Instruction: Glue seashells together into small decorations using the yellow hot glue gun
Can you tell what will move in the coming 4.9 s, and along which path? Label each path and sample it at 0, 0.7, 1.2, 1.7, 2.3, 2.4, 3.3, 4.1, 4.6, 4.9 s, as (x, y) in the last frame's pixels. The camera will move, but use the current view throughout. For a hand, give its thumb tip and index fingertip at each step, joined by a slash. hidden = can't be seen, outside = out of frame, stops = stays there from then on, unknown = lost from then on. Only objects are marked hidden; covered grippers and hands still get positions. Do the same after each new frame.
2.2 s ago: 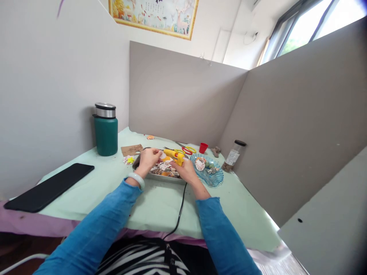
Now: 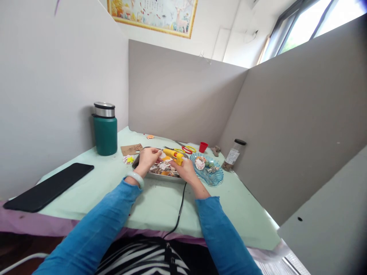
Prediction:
yellow hot glue gun: (174, 154) (176, 155) (176, 154) (177, 154) (177, 154) (178, 154) (176, 159) (171, 162) (176, 165) (176, 165)
right hand: (170, 160)/(173, 164) (172, 160)/(173, 159) (172, 160)/(174, 161) (172, 160)/(173, 161) (172, 160)/(173, 160) (171, 160)/(173, 160) (172, 165)/(176, 160) (168, 164)/(167, 162) (174, 152)/(174, 152) (175, 150)/(176, 152)

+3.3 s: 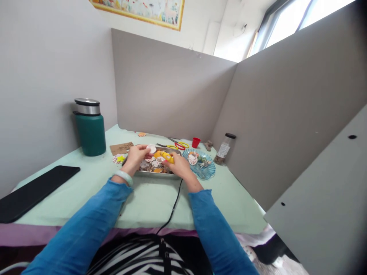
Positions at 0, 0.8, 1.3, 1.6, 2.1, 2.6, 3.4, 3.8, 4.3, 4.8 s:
white seashell: (151, 148) (151, 149) (154, 150) (159, 153) stops
left hand: (152, 150)/(151, 148) (153, 149)/(151, 148) (155, 151)/(153, 149) (159, 153)/(156, 152) (160, 153)/(158, 152) (162, 152)/(159, 152) (164, 152)/(158, 153) (163, 153)/(158, 152) (161, 147)/(158, 150) (160, 146)/(157, 151)
right hand: (163, 161)/(168, 157) (160, 161)/(159, 159) (165, 149)/(166, 149) (166, 147)/(168, 148) (165, 148)/(166, 149) (165, 150)/(167, 151) (167, 150)/(167, 153) stops

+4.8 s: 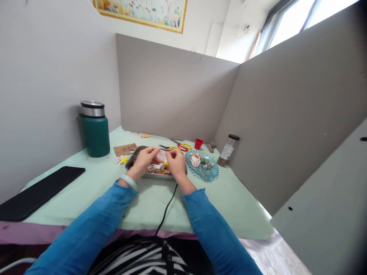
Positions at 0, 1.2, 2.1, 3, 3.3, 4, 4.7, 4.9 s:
yellow hot glue gun: (166, 163) (171, 161) (168, 147) stops
left hand: (163, 148)/(160, 152) (155, 148)/(155, 150) stops
right hand: (169, 153)/(169, 156) (175, 166)/(177, 162) (169, 150)/(170, 158) stops

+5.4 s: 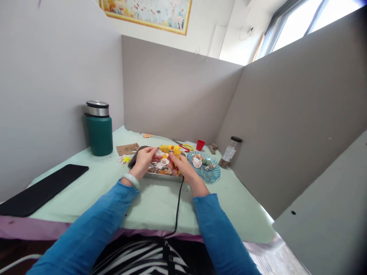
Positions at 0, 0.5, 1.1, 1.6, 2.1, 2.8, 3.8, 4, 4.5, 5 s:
yellow hot glue gun: (171, 150) (171, 150) (171, 150) (172, 149) (171, 149) (178, 150) (176, 153) stops
right hand: (170, 152)/(169, 160) (169, 152)/(169, 160) (169, 152)/(169, 160) (171, 151)/(171, 159) (171, 152)/(170, 160) (173, 156)/(176, 166) stops

